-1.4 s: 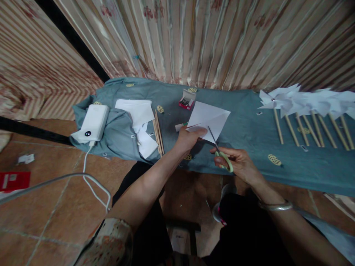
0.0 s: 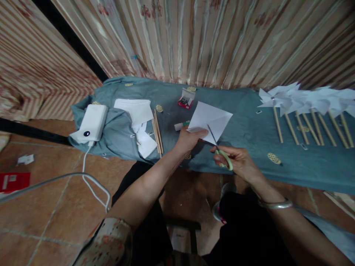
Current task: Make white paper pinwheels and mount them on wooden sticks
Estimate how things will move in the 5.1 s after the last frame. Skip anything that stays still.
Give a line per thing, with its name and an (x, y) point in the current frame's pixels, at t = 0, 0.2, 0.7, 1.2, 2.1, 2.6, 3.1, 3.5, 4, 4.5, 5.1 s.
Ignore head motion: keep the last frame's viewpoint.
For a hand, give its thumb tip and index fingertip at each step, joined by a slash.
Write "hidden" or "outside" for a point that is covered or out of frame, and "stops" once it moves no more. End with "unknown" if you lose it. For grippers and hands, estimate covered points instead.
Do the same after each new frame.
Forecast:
creased white paper square: (210, 123) (210, 123) (210, 122) (201, 115) (219, 142) (219, 131) (212, 127) (199, 113) (202, 114) stops
green-handled scissors: (219, 149) (218, 149) (218, 149) (219, 151) (247, 129) (246, 128) (237, 130) (219, 150) stops
left hand: (209, 132)/(204, 130) (209, 132)/(205, 129) (209, 132)/(205, 128) (201, 125)/(197, 123) (212, 147)/(211, 145) (214, 134)/(212, 136) (209, 127)/(206, 129) (196, 115)/(194, 116) (198, 116)/(197, 117) (198, 117)/(198, 118) (200, 117)/(199, 119)
right hand: (213, 158)/(210, 153) (213, 158)/(210, 153) (212, 159)/(209, 153) (215, 162)/(212, 154) (234, 136)/(235, 130) (229, 133)/(237, 128) (223, 134)/(228, 131) (216, 156)/(209, 151) (214, 157)/(208, 153) (214, 157)/(208, 153) (212, 160)/(207, 153)

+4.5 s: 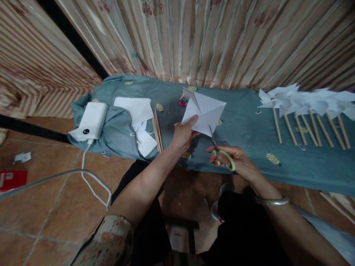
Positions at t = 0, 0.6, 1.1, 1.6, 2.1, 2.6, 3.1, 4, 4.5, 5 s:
left hand: (199, 116)/(198, 117) (200, 116)/(199, 119) (200, 117)/(198, 119) (198, 116)/(197, 118) (201, 119)/(199, 121) (204, 119)/(201, 123) stops

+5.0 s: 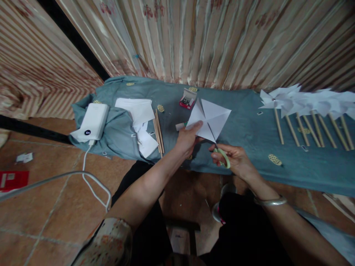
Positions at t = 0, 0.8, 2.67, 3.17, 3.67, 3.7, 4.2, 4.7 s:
creased white paper square: (208, 120) (199, 115) (196, 113) (200, 116) stops
green-handled scissors: (217, 148) (232, 148) (213, 147) stops
left hand: (204, 121)/(202, 125) (197, 118)/(194, 118) (199, 119)/(195, 118) (202, 122)/(195, 125) unknown
right hand: (210, 155)/(210, 151) (227, 155)/(223, 152) (208, 153)/(205, 156) (208, 151)/(205, 155) (208, 150)/(205, 155) (208, 150)/(205, 155) (208, 151)/(205, 154) (207, 153)/(206, 155)

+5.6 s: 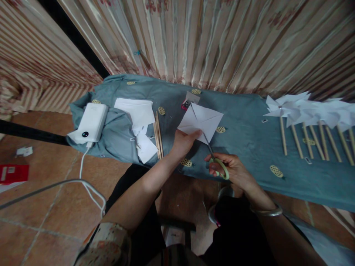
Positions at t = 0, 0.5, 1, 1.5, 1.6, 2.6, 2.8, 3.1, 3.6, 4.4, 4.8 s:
creased white paper square: (200, 123) (201, 125) (203, 127) (204, 127) (204, 127) (203, 128) (203, 128) (203, 128) (203, 127) (217, 144) (213, 145)
green-handled scissors: (213, 156) (213, 155) (214, 155) (214, 155) (214, 155) (214, 155) (214, 155) (214, 156) (216, 159) (249, 151) (244, 147)
left hand: (202, 131)/(198, 128) (204, 133)/(200, 128) (204, 135)/(202, 132) (204, 135)/(202, 134) (204, 135)/(202, 134) (205, 136)/(202, 135) (205, 135)/(202, 134) (205, 136)/(202, 134) (206, 135)/(202, 131) (214, 152)/(213, 149) (190, 130)/(191, 131)
right hand: (207, 165)/(207, 163) (207, 165)/(206, 162) (208, 163)/(207, 162) (206, 163)/(207, 162) (207, 163)/(207, 162) (206, 163)/(207, 161) (206, 163)/(207, 161) (205, 164)/(207, 161) (209, 169)/(209, 166) (246, 156)/(256, 150) (245, 154)/(253, 148)

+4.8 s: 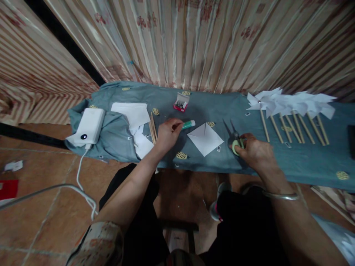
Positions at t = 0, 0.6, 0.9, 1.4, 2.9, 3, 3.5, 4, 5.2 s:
green and white glue stick: (185, 125) (198, 125) (208, 133) (220, 130) (215, 130) (215, 130) (213, 130) (213, 131) (216, 133)
white glue stick cap: (174, 128) (184, 131) (194, 138) (179, 130) (183, 130) stops
left hand: (183, 126)/(184, 127) (190, 132)/(191, 128) (205, 141)/(204, 137) (182, 133)/(186, 127) (207, 157)/(208, 147) stops
right hand: (234, 144)/(241, 139) (224, 133)/(225, 130) (213, 131)/(213, 132) (225, 124)/(225, 129) (206, 134)/(211, 131) (206, 134)/(211, 131) (205, 134)/(210, 132) (205, 136)/(209, 133) (208, 138)/(210, 135)

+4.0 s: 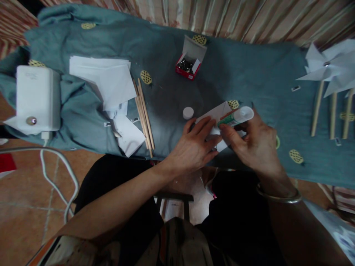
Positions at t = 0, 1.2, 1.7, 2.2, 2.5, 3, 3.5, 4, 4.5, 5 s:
green and white glue stick: (234, 117) (238, 121) (240, 120) (241, 117) (239, 116) (236, 115) (253, 118) (271, 121) (257, 124) (249, 124)
white glue stick cap: (188, 112) (188, 112) (188, 112) (188, 112) (188, 112) (188, 112) (188, 112) (198, 114) (210, 117) (220, 121)
left hand: (217, 153)/(220, 139) (217, 153)/(221, 139) (216, 152)/(221, 140) (216, 152)/(222, 141) (216, 152)/(221, 141) (216, 153)/(221, 140) (217, 153)/(219, 140) (198, 125)/(206, 110) (215, 120)/(214, 108) (226, 127)/(223, 114)

